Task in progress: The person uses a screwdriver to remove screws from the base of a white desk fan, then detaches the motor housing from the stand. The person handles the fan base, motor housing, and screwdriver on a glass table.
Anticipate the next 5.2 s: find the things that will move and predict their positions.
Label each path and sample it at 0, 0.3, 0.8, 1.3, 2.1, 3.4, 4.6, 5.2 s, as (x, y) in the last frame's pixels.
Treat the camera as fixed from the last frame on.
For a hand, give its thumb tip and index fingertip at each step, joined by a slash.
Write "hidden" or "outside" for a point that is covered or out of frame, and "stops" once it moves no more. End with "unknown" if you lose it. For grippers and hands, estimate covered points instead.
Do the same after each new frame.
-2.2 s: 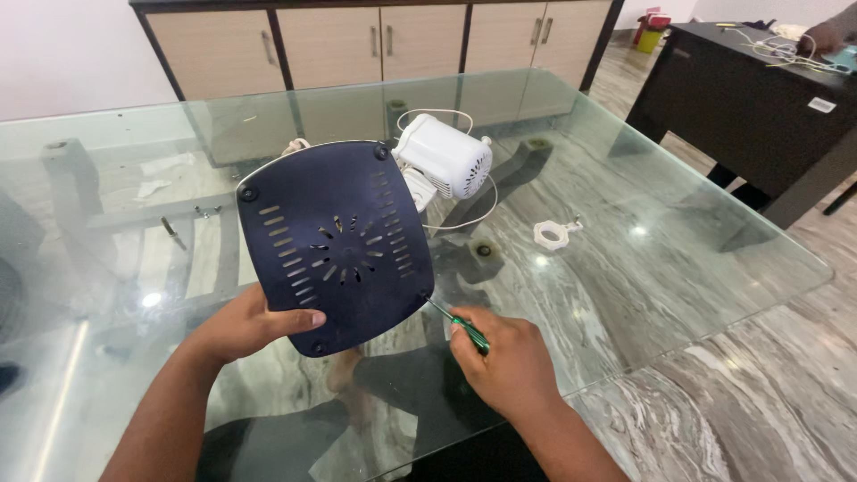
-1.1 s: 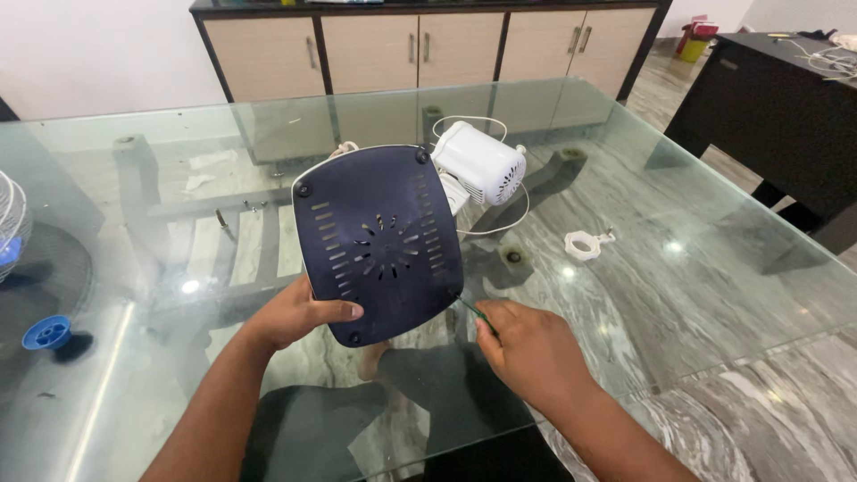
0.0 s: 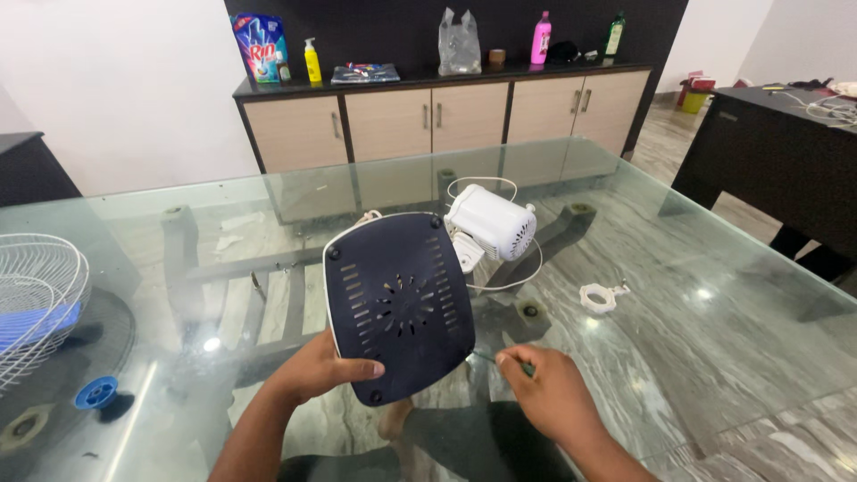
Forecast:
white fan stand with dark-bottomed base: (399, 305) (387, 297) (403, 266) (404, 279) (396, 279) (391, 288) (369, 283) (345, 259)
green-handled screwdriver: (509, 364) (513, 315) (494, 177) (461, 183) (454, 200) (437, 194) (387, 175) (368, 175)
left hand: (373, 373)/(379, 326) (283, 262)/(292, 267) (433, 207)/(431, 156) (414, 218)/(422, 210) (414, 216)/(424, 199) (410, 212)/(421, 198) (346, 245)/(335, 259) (333, 170)/(266, 164)
right hand: (499, 358)/(500, 360) (518, 312)/(514, 315) (491, 207)/(494, 200) (457, 224)/(459, 213) (468, 238)/(464, 218) (435, 223)/(443, 214) (380, 253)/(393, 219) (379, 266)/(400, 229)

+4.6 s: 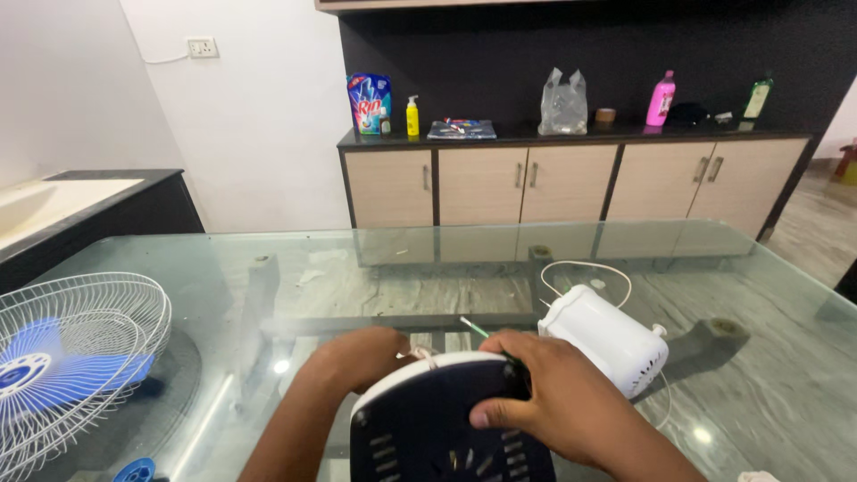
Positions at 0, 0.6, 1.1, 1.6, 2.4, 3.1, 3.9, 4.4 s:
white fan stand with dark-bottomed base: (442, 422) (418, 393) (423, 382) (435, 381) (414, 406) (417, 417) stops
green-handled screwdriver: (487, 336) (459, 336) (472, 339) (484, 339) (507, 361) hidden hidden (552, 443)
left hand: (421, 365)/(407, 376) (420, 284)/(351, 258) (392, 251)/(349, 223) (401, 277)/(382, 262) (428, 278)/(379, 286) (359, 247)/(334, 268) (404, 263)/(374, 280) (392, 306)/(403, 274)
right hand: (463, 423)/(483, 363) (459, 445)/(492, 385) (502, 417)/(479, 368) (508, 403)/(478, 344) (523, 381)/(536, 391) (541, 441)/(544, 435) (553, 446)/(562, 462) (498, 386)/(507, 365)

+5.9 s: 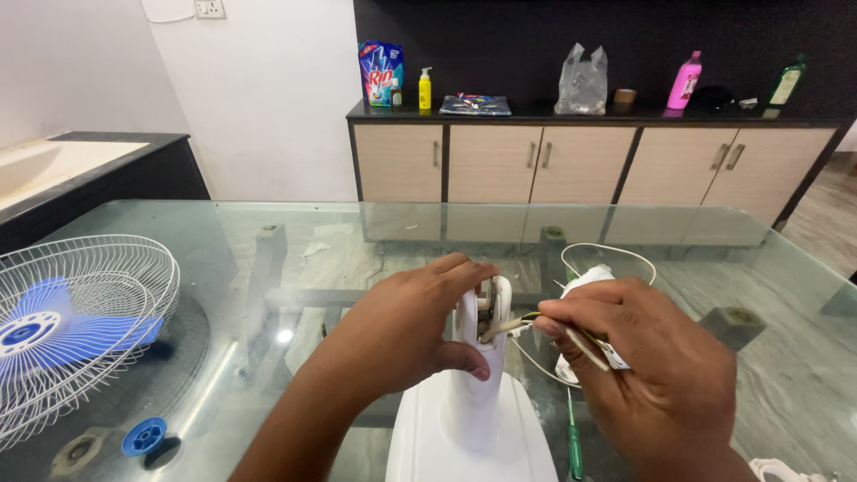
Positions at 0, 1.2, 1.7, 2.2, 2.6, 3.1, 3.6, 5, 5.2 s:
white fan stand with dark-bottomed base: (471, 418) (456, 426) (470, 423) (465, 420) (466, 412) (456, 407) (453, 392) (457, 418) (460, 412)
left hand: (488, 383)/(500, 268) (487, 383)/(493, 267) (492, 380)/(495, 265) (327, 240)/(327, 217) (395, 272)/(422, 244) (341, 230)/(336, 163) (156, 347)/(144, 333) (270, 383)/(257, 348) (277, 358)/(255, 327)
right hand: (542, 327)/(549, 304) (504, 440)/(511, 410) (558, 345)/(548, 315) (474, 394)/(499, 370) (478, 378)/(493, 334) (466, 374)/(484, 372) (471, 366)/(484, 358) (466, 377)/(485, 373) (483, 364)/(481, 358)

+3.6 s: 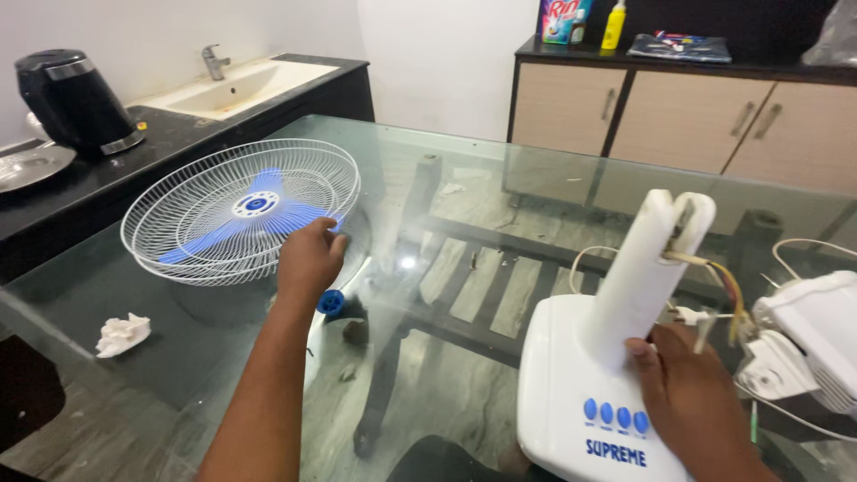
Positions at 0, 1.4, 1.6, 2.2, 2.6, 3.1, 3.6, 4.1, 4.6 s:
white fan stand with dark-bottomed base: (616, 361) (632, 387) (637, 383) (655, 387) (655, 387) (637, 380) (637, 358) (621, 364) (621, 364)
white fan motor housing: (817, 341) (817, 341) (817, 341) (817, 341) outside outside outside outside outside
left hand: (345, 239)/(337, 225) (418, 297)/(412, 264) (433, 277)/(420, 244) (647, 130)/(652, 122) (709, 184)/(669, 162) (720, 227)/(680, 198) (709, 195)/(685, 190) outside/(835, 130) (770, 225)/(788, 53)
right hand: (636, 344)/(646, 341) (632, 352)/(646, 356) (653, 345)/(646, 340) (752, 357)/outside (792, 408)/outside (823, 394)/outside outside outside (803, 296)/(831, 230)

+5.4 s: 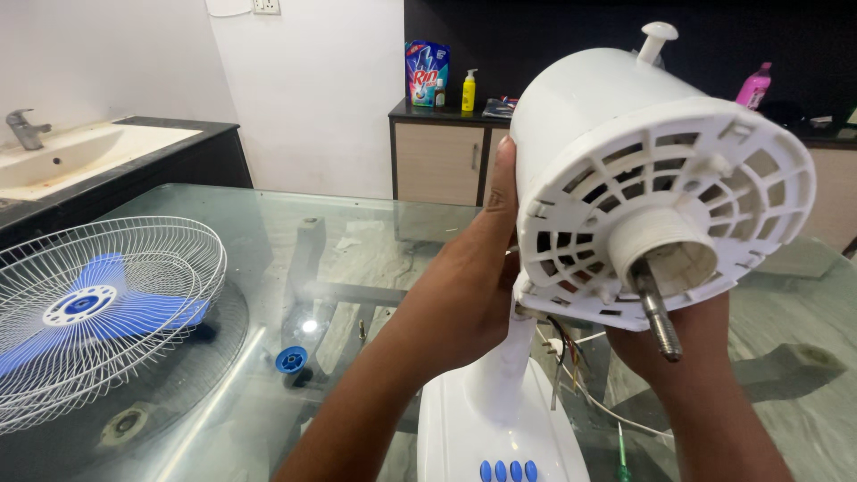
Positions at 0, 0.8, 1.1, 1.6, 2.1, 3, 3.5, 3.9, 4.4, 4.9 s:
white fan motor housing: (643, 187) (591, 178) (597, 171) (555, 166) (553, 177) (558, 182) (564, 187) (580, 197) (581, 197) (553, 194)
left hand: (537, 286)/(495, 133) (549, 257)/(468, 150) (551, 245)/(470, 138) (518, 209)/(458, 146) (520, 209)/(465, 163) (474, 216)/(464, 174) (477, 220)/(499, 203) (486, 235)/(499, 214) (485, 239)/(494, 206) (486, 237)/(486, 201)
right hand: (581, 269)/(613, 250) (546, 311)/(567, 233) (560, 284)/(576, 227) (546, 266)/(581, 196) (538, 271)/(572, 203) (534, 288)/(598, 162) (544, 284)/(595, 162) (556, 275)/(618, 158) (557, 276)/(612, 156) (509, 320)/(547, 232)

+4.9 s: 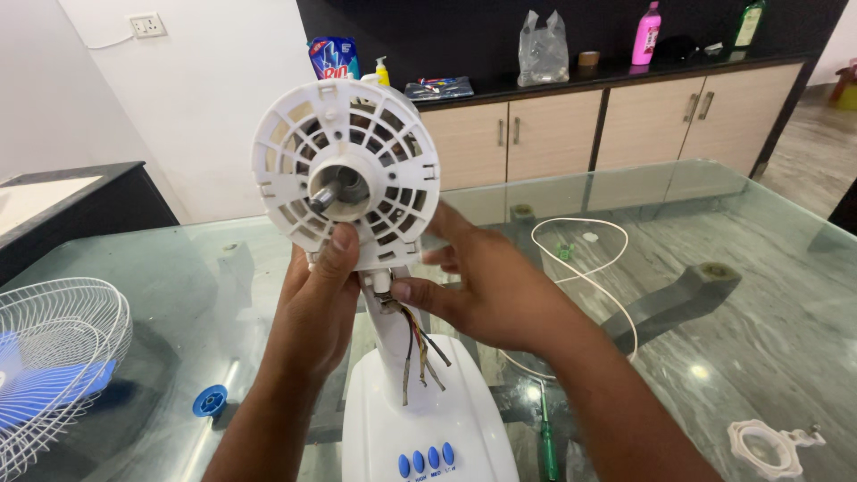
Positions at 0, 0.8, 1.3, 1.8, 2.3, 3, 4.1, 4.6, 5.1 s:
white fan motor housing: (348, 174) (412, 153) (399, 160) (393, 165) (372, 170) (384, 153) (404, 146) (402, 141) (400, 149)
small metal bolt: (283, 350) (283, 350) (283, 350) (283, 350) (283, 350) (283, 350) hidden hidden (300, 348)
left hand: (339, 228)/(353, 191) (374, 223)/(307, 144) (372, 215)/(302, 163) (377, 224)/(371, 170) (372, 225)/(370, 163) (379, 219)/(366, 161) (334, 277)/(307, 188) (286, 363)/(289, 330) (307, 374)/(312, 352)
right hand: (392, 303)/(423, 208) (425, 274)/(409, 254) (409, 280)/(403, 279) (406, 288)/(410, 280) (823, 205)/(747, 212) (653, 416)/(662, 366) (411, 196)/(391, 170) (406, 202)/(389, 172) (405, 199)/(385, 175)

